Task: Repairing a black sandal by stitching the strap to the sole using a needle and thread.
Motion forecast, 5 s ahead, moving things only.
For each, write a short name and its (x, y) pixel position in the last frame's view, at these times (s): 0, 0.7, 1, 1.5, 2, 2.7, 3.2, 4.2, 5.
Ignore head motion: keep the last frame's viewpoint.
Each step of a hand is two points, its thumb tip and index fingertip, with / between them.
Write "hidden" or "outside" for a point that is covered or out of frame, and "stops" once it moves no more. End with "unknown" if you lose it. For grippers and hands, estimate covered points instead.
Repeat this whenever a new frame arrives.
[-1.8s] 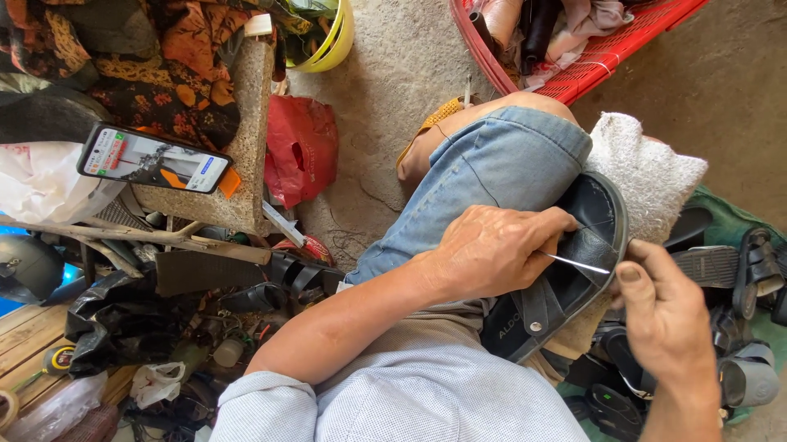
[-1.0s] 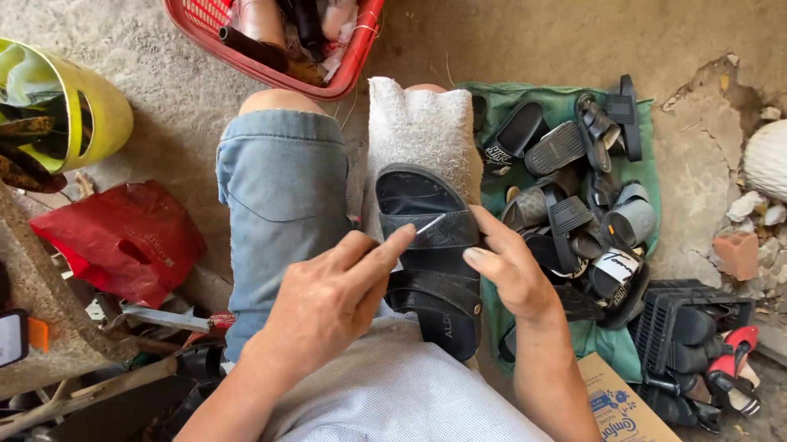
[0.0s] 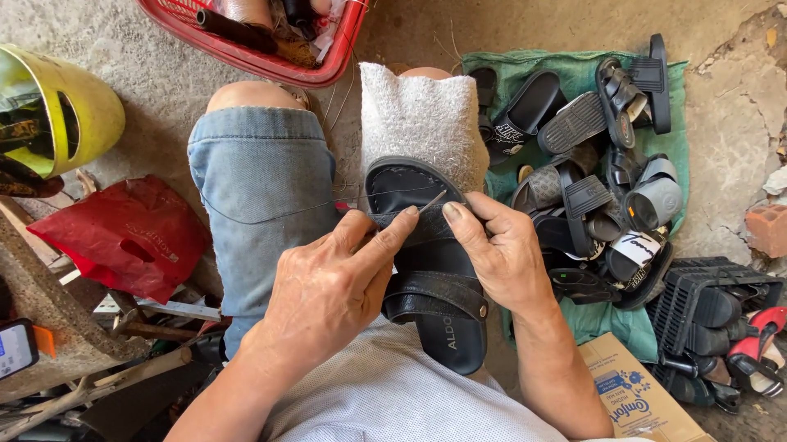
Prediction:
black ALDO sandal: (429, 260) (401, 265) (386, 261) (384, 263) (319, 292) (379, 272) (371, 259) (375, 257) (374, 268)
stitching awl needle: (428, 205) (375, 205) (358, 206) (360, 201) (279, 215) hidden hidden hidden (305, 226)
thin black thread: (307, 211) hidden hidden hidden hidden hidden (507, 173) (436, 178) (443, 217)
left hand: (385, 250)/(408, 209) (324, 251)/(365, 202) (307, 241)/(350, 203) (338, 232)/(376, 187) (271, 221)/(289, 200) (337, 205)/(336, 179) (343, 210)/(344, 190) (357, 225)/(351, 199) (347, 242)/(265, 226)
right hand: (451, 215)/(456, 240) (396, 232)/(408, 212) (380, 229)/(398, 192) (382, 227)/(400, 191) (435, 252)/(413, 238) (402, 204)/(380, 157) (508, 194)/(492, 186) (446, 210)/(400, 145) (410, 197)/(349, 173)

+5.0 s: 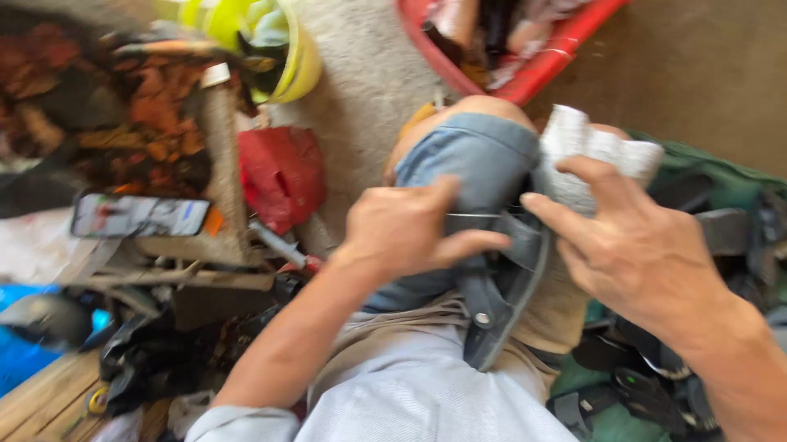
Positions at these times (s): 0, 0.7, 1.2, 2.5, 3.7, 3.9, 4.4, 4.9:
black ALDO sandal: (507, 277) (519, 277) (519, 277) (526, 269) (525, 277) (525, 277) (529, 276) (534, 275)
stitching awl needle: (470, 216) (474, 221) (516, 225) (553, 219) (404, 181) (532, 230) (532, 244) (536, 262)
thin black thread: (568, 267) (563, 297) (626, 277) hidden (466, 207) (487, 216) (547, 240) (623, 271)
left hand: (501, 245)/(435, 201) (491, 228)/(448, 219) (495, 234)/(524, 199) (524, 229)/(521, 220) (405, 186)/(413, 157) (510, 214)/(531, 192) (530, 230)/(536, 231) (537, 239)/(546, 237)
right hand: (574, 234)/(535, 191) (564, 314)/(559, 278) (575, 291)/(606, 261) (551, 241)/(573, 230) (671, 279)/(691, 268) (598, 255)/(632, 226) (697, 261)/(659, 290) (598, 276)/(612, 233)

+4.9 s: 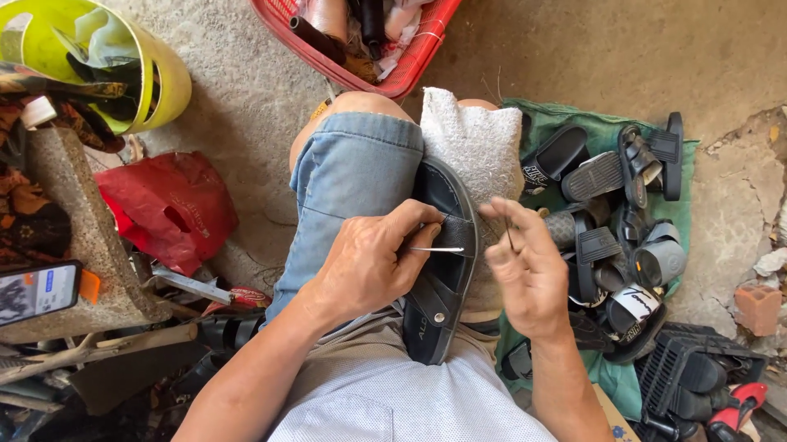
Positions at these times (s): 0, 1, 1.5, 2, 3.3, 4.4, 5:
black ALDO sandal: (440, 260) (470, 254) (482, 273) (475, 264) (449, 246) (437, 272) (428, 252)
stitching awl needle: (435, 249) (416, 210) (450, 226) (494, 226) (443, 199) (399, 206) hidden
thin black thread: (509, 236) (445, 206) (415, 192) (415, 192) hidden hidden hidden
left hand: (430, 227)/(437, 223) (391, 241)/(413, 210) (409, 262)/(435, 231) (440, 262)/(482, 224) (395, 217)/(436, 193) (362, 227)/(397, 204) (405, 202)/(406, 191)
right hand: (493, 244)/(496, 200) (511, 230)/(500, 233) (521, 253)/(503, 247) (508, 254)/(498, 246) (450, 230)/(471, 199) (635, 168)/(641, 155) (511, 250)/(502, 249)

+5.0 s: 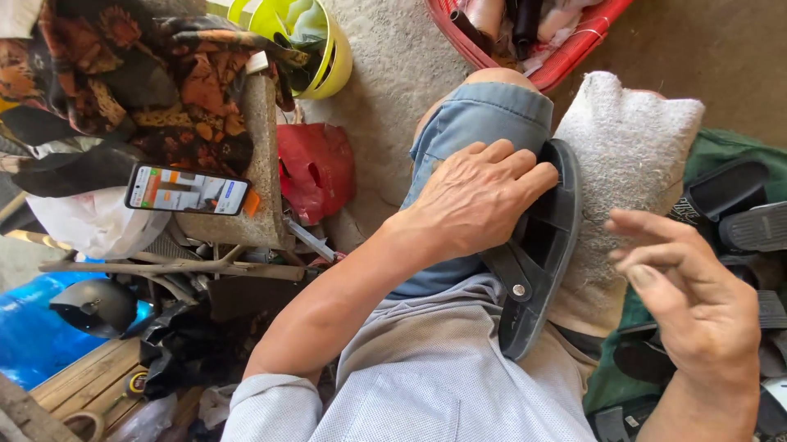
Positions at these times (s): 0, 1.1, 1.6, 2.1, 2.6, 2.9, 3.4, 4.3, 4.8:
black ALDO sandal: (541, 248) (538, 254) (536, 250) (553, 253) (553, 253) (553, 253) (553, 253) (548, 267) (548, 256)
stitching awl needle: hidden hidden (540, 198) (498, 205) (439, 196) (495, 190) (565, 216) (587, 186) (534, 190)
thin black thread: hidden (590, 201) (558, 199) (529, 197) (502, 195) (595, 262) hidden hidden (633, 209)
left hand: (529, 196)/(534, 185) (550, 212)/(540, 195) (545, 215)/(516, 198) (524, 225)/(461, 204) (456, 204)/(415, 197) (512, 201)/(459, 194) (536, 207)/(573, 187) (558, 199)/(565, 185) (529, 194)/(546, 185)
right hand: (636, 278)/(626, 273) (596, 224)/(593, 192) (609, 237)/(602, 174) (606, 224)/(562, 168) (598, 240)/(609, 196) (589, 263)/(599, 316) (723, 260)/(690, 287) (584, 245)/(610, 198) (584, 238)/(605, 198)

